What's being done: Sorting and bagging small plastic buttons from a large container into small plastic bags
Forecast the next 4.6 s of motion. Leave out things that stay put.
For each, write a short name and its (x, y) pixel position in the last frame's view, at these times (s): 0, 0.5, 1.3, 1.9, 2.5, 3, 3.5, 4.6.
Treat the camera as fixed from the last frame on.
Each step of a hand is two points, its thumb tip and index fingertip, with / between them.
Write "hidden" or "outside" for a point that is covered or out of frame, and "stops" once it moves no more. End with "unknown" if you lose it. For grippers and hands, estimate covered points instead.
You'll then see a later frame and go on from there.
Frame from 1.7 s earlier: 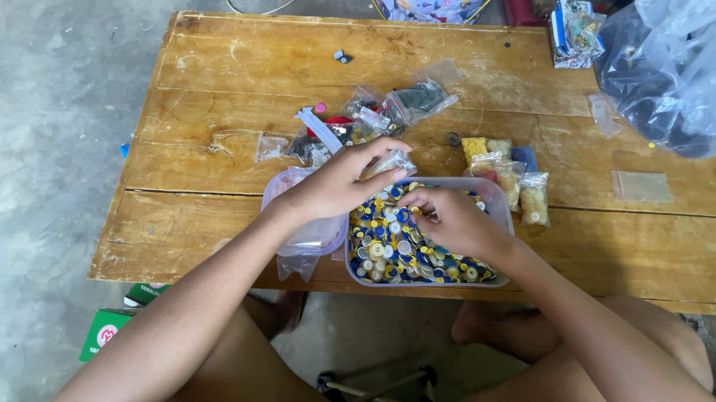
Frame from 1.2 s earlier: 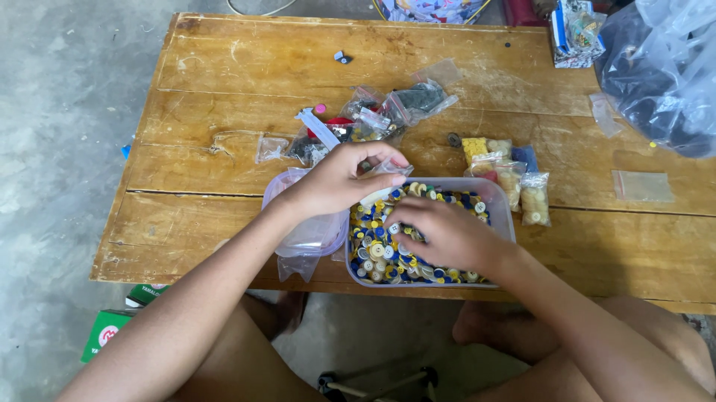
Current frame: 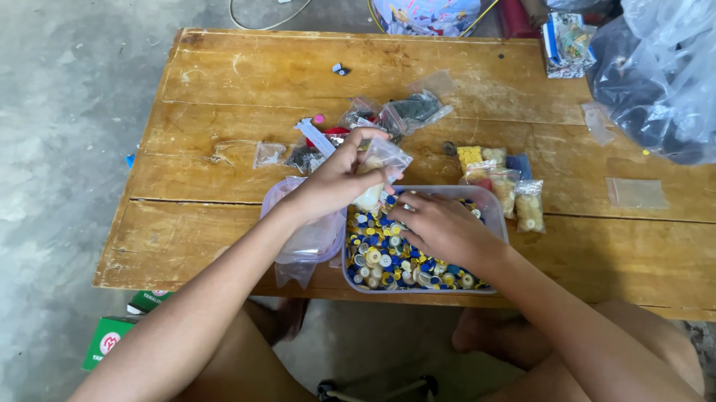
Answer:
small clear zip bag of white buttons: (377, 176) (385, 172) (385, 180) (390, 192) (393, 192) (387, 191) (388, 194) (395, 177)
left hand: (389, 173)/(389, 141) (398, 171)/(403, 152) (386, 146)/(396, 153) (406, 167)/(417, 169) (408, 163)/(422, 172) (400, 166)/(415, 178) (407, 174)/(416, 179) (408, 203)/(421, 170)
right hand: (404, 232)/(397, 221) (402, 234)/(398, 230) (427, 208)/(425, 199) (436, 177)/(437, 166) (425, 169)/(418, 174) (416, 196)/(411, 186) (410, 200)/(412, 190) (424, 178)/(418, 163)

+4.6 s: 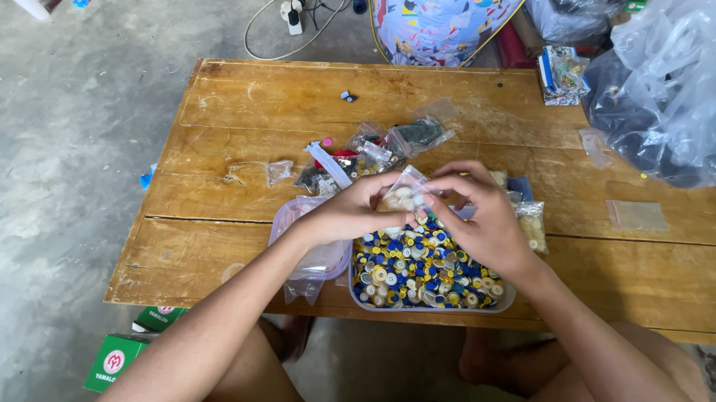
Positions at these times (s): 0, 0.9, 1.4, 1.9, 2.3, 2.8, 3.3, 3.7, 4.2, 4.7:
small clear zip bag of white buttons: (403, 198) (406, 202) (389, 181) (386, 178) (376, 178) (379, 172) (377, 171) (384, 172) (389, 176) (385, 181)
left hand: (414, 222)/(427, 191) (420, 226)/(429, 206) (397, 168)/(407, 177) (397, 164)/(408, 165) (382, 158)/(396, 168) (368, 141)/(399, 155) (384, 155)/(379, 137) (385, 155)/(382, 136) (395, 167)/(394, 152) (393, 170)/(392, 152)
right hand: (430, 199)/(424, 184) (424, 204)/(417, 190) (424, 244)/(420, 233) (414, 276)/(410, 266) (431, 264)/(428, 252) (394, 281)/(381, 263) (386, 297)/(372, 279) (390, 273)/(383, 267) (399, 225)/(383, 232) (408, 237)/(392, 228)

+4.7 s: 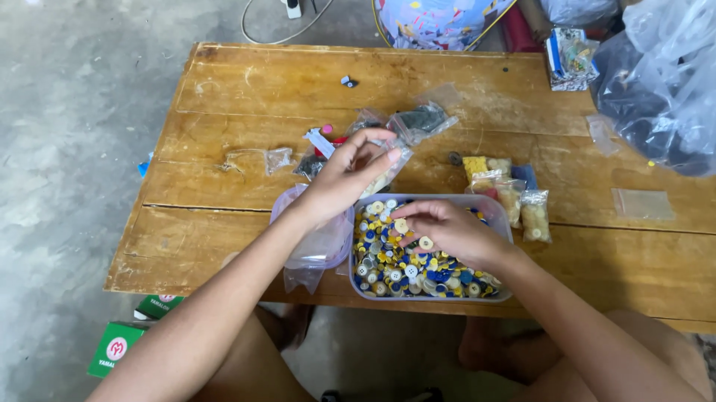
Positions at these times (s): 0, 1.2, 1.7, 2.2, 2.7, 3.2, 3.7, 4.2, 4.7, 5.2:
small clear zip bag of white buttons: (384, 166) (386, 166) (378, 167) (376, 171) (383, 176) (377, 179) (379, 178) (386, 180) (387, 189) (387, 194)
left hand: (392, 155)/(391, 137) (394, 160)/(404, 146) (374, 137)/(403, 148) (370, 140)/(395, 161) (385, 145)/(405, 159) (386, 155)/(400, 159) (404, 184)/(407, 162) (405, 215)/(415, 178) (403, 212)/(406, 205) (408, 222)/(408, 214)
right hand: (408, 224)/(391, 215) (402, 277)/(389, 270) (383, 280)/(381, 280) (374, 259)/(367, 263) (373, 280)/(360, 270) (372, 259)/(365, 255) (409, 221)/(392, 220) (416, 204)/(398, 210) (409, 232)/(405, 234) (416, 231)/(424, 247)

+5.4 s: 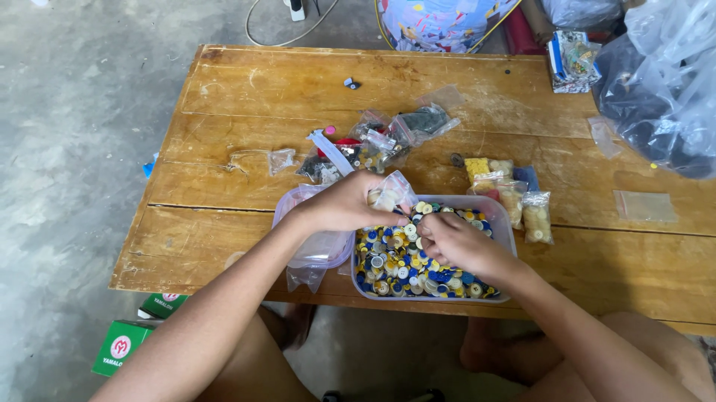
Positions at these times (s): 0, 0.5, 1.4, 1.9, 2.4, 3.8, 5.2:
small clear zip bag of white buttons: (390, 194) (389, 189) (366, 207) (392, 203) (394, 207) (407, 206) (411, 178)
round white button: hidden (435, 232) (438, 197) (434, 190) (430, 193) hidden hidden
left hand: (412, 219)/(409, 212) (410, 209)/(411, 205) (384, 178)/(389, 198) (407, 209)/(413, 196) (406, 224)/(405, 198) (421, 216)/(423, 170) (422, 204)/(420, 187)
right hand: (426, 219)/(424, 243) (428, 213)/(425, 220) (444, 202)/(422, 179) (440, 192)/(418, 168) (441, 207)/(428, 176) (444, 193)/(425, 168) (426, 187)/(425, 168)

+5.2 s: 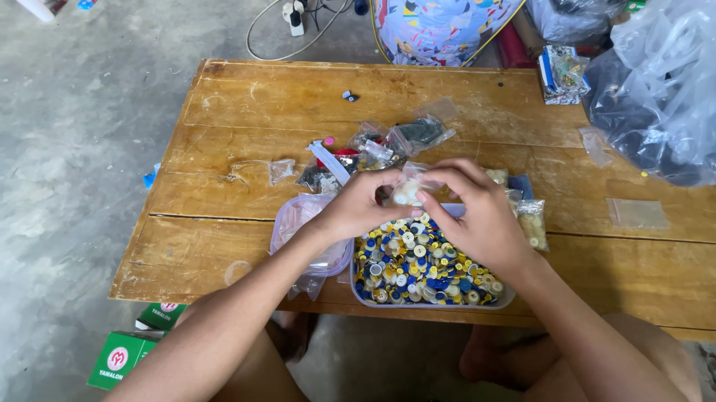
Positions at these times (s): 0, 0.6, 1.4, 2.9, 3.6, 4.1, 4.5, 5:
small clear zip bag of white buttons: (408, 188) (416, 180) (380, 154) (388, 170) (389, 177) (389, 177) (390, 177) (393, 181)
left hand: (420, 212)/(417, 197) (425, 199)/(422, 184) (398, 170)/(393, 150) (398, 179)/(394, 167) (387, 161)/(401, 156) (387, 164)/(402, 157) (389, 167)/(403, 161) (395, 171)/(407, 164)
right hand: (423, 196)/(422, 177) (445, 190)/(441, 163) (401, 252)/(401, 250) (410, 244)/(405, 236) (411, 231)/(388, 218) (403, 234)/(398, 224) (400, 236)/(391, 235) (396, 274)/(385, 267)

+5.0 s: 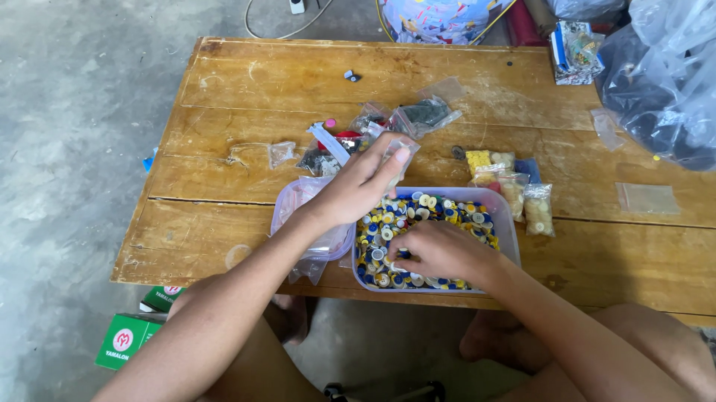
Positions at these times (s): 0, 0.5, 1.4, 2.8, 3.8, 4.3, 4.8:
small clear zip bag of white buttons: (397, 162) (391, 174) (406, 175) (408, 191) (428, 185) (450, 178) (448, 173)
left hand: (399, 152)/(411, 145) (385, 141)/(413, 146) (415, 162)/(424, 153) (415, 164)/(432, 168) (417, 151)/(456, 182) (456, 182)/(460, 180) (453, 178)/(457, 178)
right hand: (398, 259)/(388, 252) (399, 272)/(395, 268) (450, 163)/(443, 163) (442, 177)/(439, 140) (454, 166)/(448, 157) (459, 162)/(451, 154) (462, 162)/(455, 156)

